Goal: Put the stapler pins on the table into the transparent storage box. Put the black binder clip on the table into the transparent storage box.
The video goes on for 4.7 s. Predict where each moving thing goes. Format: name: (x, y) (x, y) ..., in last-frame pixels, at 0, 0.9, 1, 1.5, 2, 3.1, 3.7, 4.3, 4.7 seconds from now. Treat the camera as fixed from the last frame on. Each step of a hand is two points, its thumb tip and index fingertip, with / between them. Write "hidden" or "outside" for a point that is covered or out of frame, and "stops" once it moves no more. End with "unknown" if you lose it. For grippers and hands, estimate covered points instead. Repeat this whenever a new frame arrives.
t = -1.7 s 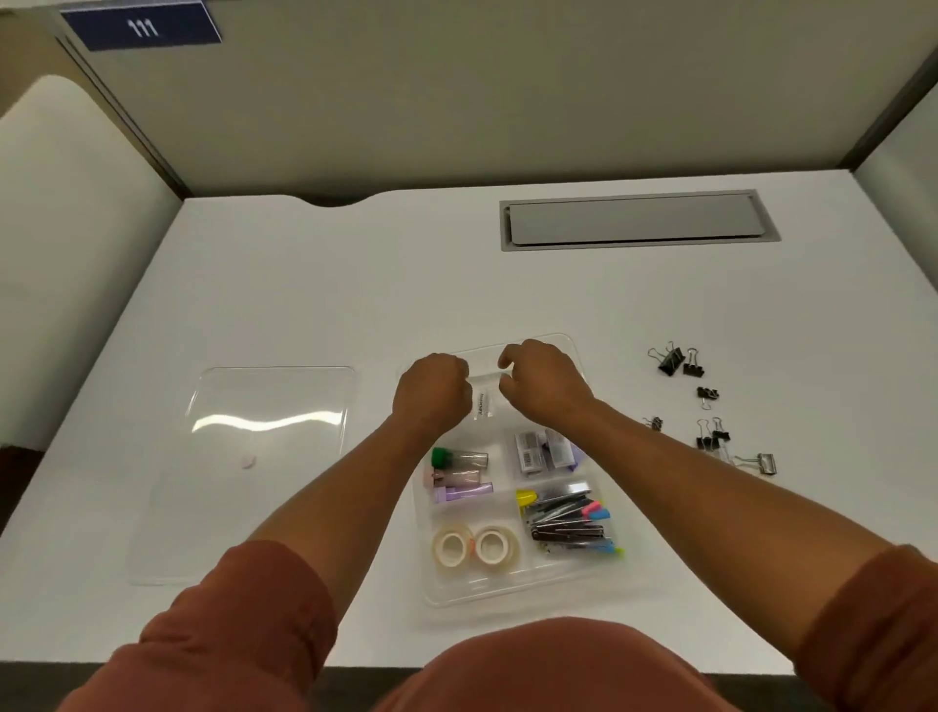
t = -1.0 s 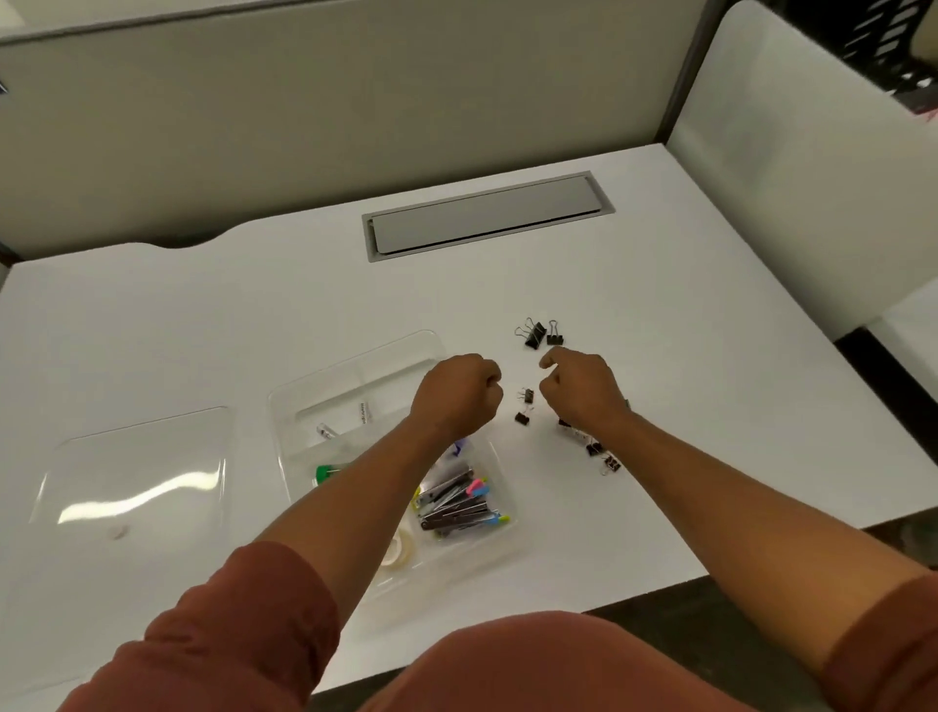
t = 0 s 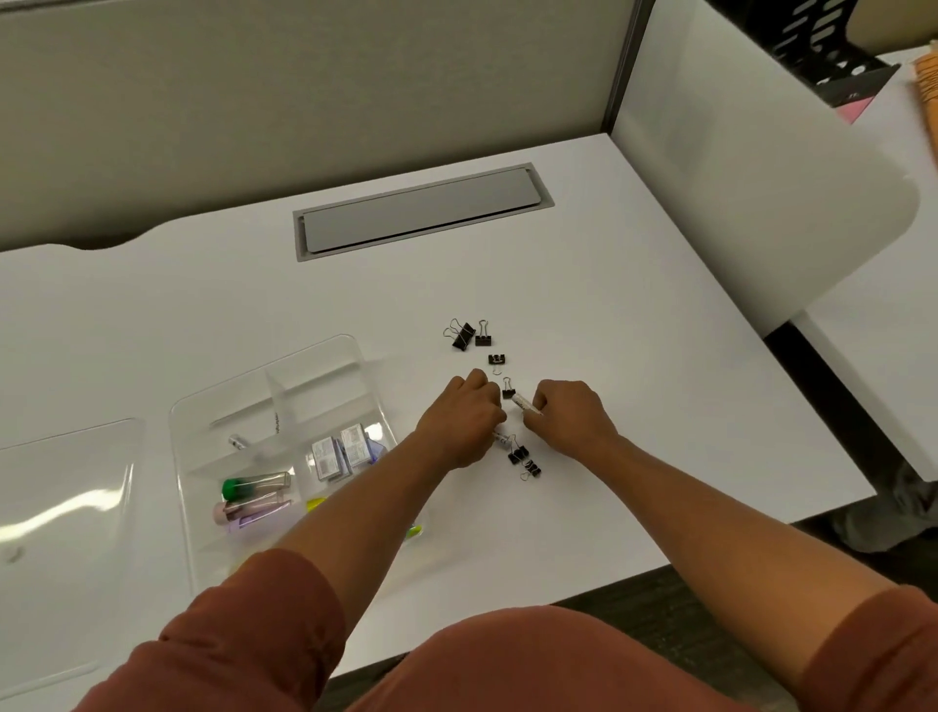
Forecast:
strip of stapler pins: (501, 437) (376, 382) (335, 385) (228, 412) (219, 417) (223, 434) stops
strip of stapler pins: (522, 402) (419, 367) (382, 372) (268, 398) (263, 410) stops
small black binder clip: (447, 423) (447, 423) (447, 423) (447, 423) (447, 423) (447, 423) (447, 423) (484, 427) (481, 427)
black binder clip: (517, 455) (517, 455) (517, 455) (517, 455) (517, 455) (517, 455) (495, 446) (548, 399) (509, 404)
small black binder clip: (532, 470) (532, 470) (532, 470) (532, 470) (532, 470) (532, 470) (536, 444) (540, 420) (533, 411)
left hand: (492, 430)/(499, 421) (377, 390)/(372, 390) (333, 398)/(327, 394) (225, 424)/(217, 438) (215, 424)/(189, 439) (370, 366)/(384, 370) (414, 413)/(441, 371) (469, 407)/(473, 393) (492, 444)/(493, 377)
right hand: (530, 410)/(541, 414) (412, 386)/(407, 363) (368, 391)/(364, 370) (246, 410)/(244, 393) (234, 398)/(236, 382) (430, 367)/(433, 364) (483, 465)/(496, 426) (537, 410)/(543, 385) (523, 424)/(518, 381)

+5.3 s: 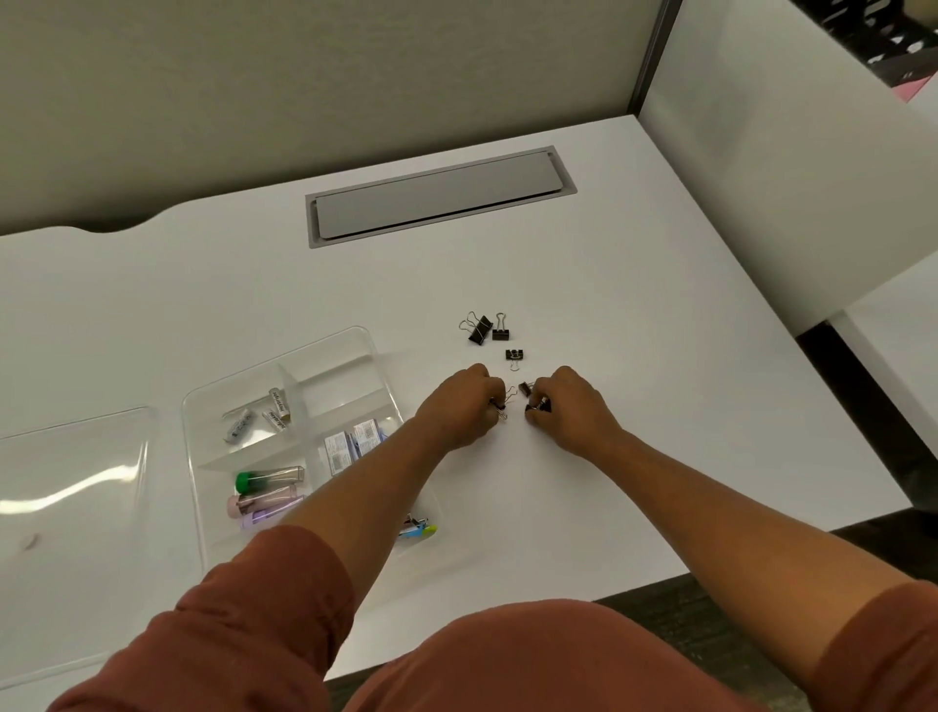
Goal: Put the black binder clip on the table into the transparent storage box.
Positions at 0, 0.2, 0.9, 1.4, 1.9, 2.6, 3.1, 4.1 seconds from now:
black binder clip: (498, 404) (505, 405) (513, 404) (489, 411) (488, 416) (444, 375) (344, 366) hidden
small black binder clip: hidden hidden hidden (475, 406) hidden hidden (331, 372) hidden
black binder clip: (542, 404) (550, 398) (561, 396) (570, 394) (533, 396) (500, 398) (396, 354) hidden
black binder clip: hidden (534, 400) (552, 402) (550, 403) (523, 399) (480, 408) (457, 421) (457, 421)
left hand: (489, 404)/(499, 401) (489, 398)/(497, 393) (505, 393)/(510, 394) (467, 404)/(481, 377) (477, 416)/(478, 409) (432, 378)/(436, 377) (340, 371)/(343, 371) (397, 354)/(402, 346)
right hand: (530, 411)/(535, 406) (536, 402)/(541, 404) (570, 413)/(576, 399) (553, 400)/(559, 395) (518, 408)/(523, 389) (496, 414)/(496, 407) (396, 373)/(395, 363) (467, 352)/(458, 348)

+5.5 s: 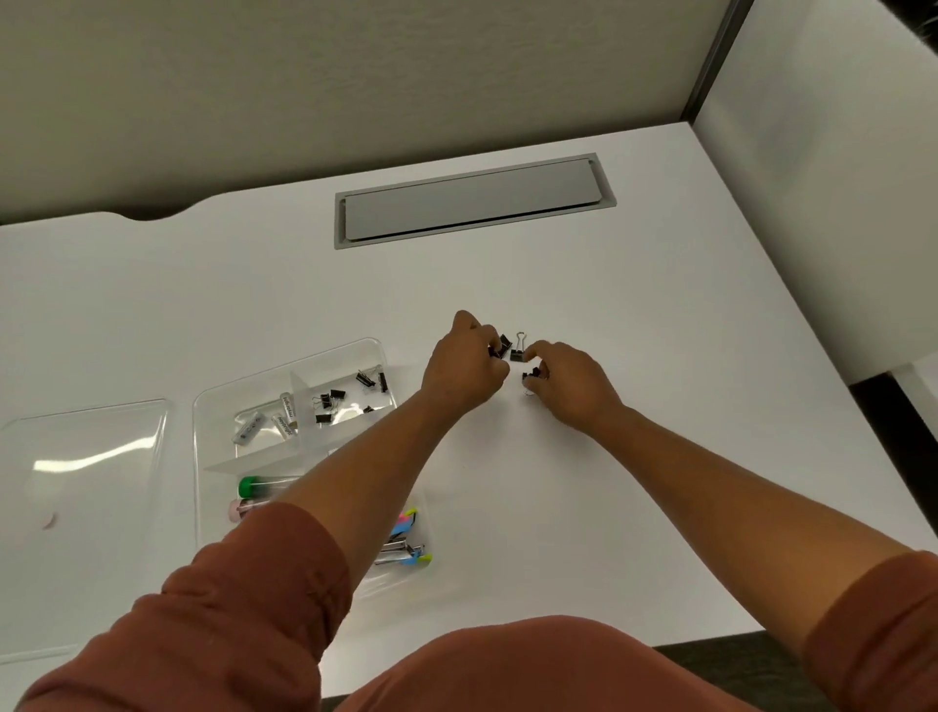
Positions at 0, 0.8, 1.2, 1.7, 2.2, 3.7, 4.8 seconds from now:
large black binder clip: (500, 346) (510, 358) (508, 364) (483, 346) (469, 351) (342, 400) (342, 400)
black binder clip: (519, 354) (531, 355) (524, 354) (521, 360) (523, 359) (327, 407) (327, 407)
left hand: (494, 357)/(493, 350) (506, 358)/(505, 344) (493, 363)/(497, 357) (475, 352)/(487, 323) (462, 362)/(475, 346) (284, 390)/(292, 368) (122, 531)/(123, 526)
right hand: (527, 382)/(526, 364) (532, 362)/(546, 361) (537, 360)/(535, 345) (535, 364)/(527, 354) (533, 372)/(520, 357) (341, 377)/(337, 364) (209, 441)/(211, 432)

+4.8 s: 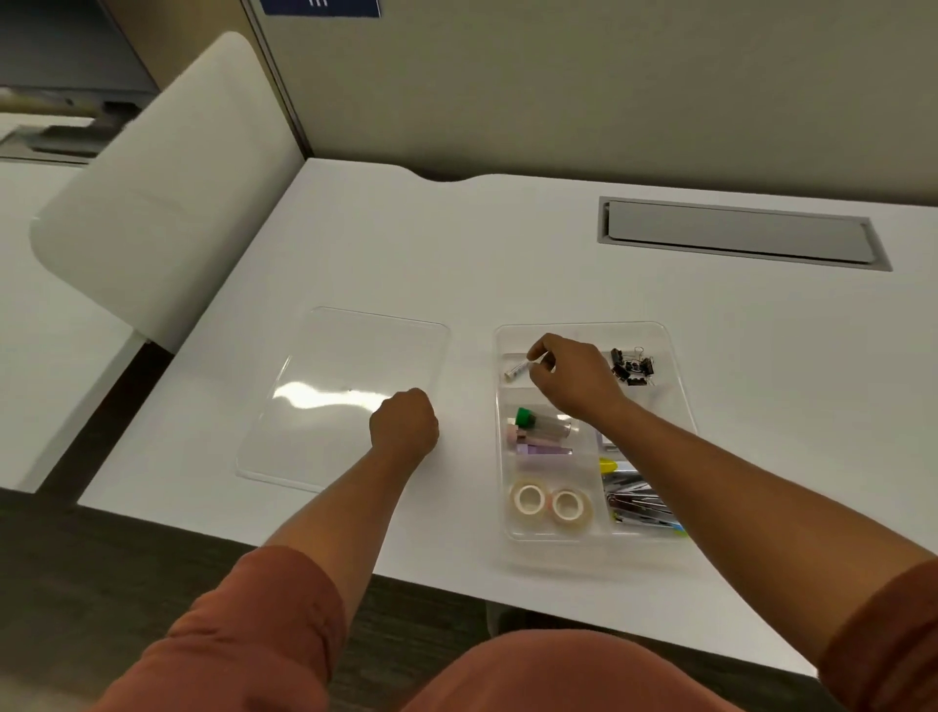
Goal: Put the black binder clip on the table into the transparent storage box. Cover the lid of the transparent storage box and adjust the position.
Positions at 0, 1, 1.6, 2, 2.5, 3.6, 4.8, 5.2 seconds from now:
transparent plastic lid: (346, 399) (420, 319) (558, 263) (615, 358) (594, 425) (585, 414) (598, 440) (585, 418)
left hand: (420, 418)/(416, 415) (409, 372)/(412, 370) (504, 324)/(488, 339) (546, 391)/(544, 395) (524, 454)/(518, 462) (492, 373)/(483, 366) (511, 315)/(506, 344) (503, 351)/(495, 348)
right hand: (537, 364)/(532, 358) (567, 363)/(559, 358) (685, 339)/(682, 309) (723, 407)/(736, 395) (719, 472)/(716, 450) (688, 388)/(701, 405) (683, 332)/(685, 363) (683, 390)/(690, 403)

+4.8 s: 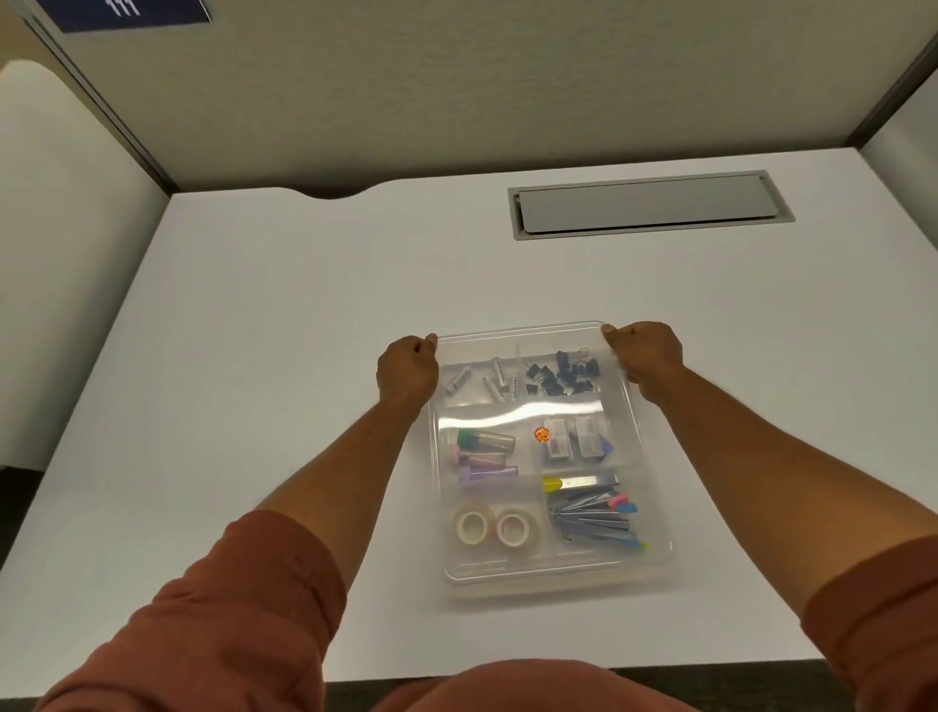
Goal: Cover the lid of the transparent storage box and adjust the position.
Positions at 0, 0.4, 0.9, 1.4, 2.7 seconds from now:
transparent plastic lid: (542, 443) (529, 429) (529, 433) (531, 434) (539, 447)
left hand: (426, 336)/(426, 369) (424, 379)/(416, 375) (431, 418)/(428, 438) (432, 446)/(424, 456) (435, 533)/(426, 527)
right hand: (603, 321)/(611, 352) (613, 383)/(622, 394) (618, 403)/(631, 434) (635, 438)/(639, 464) (641, 521)/(644, 501)

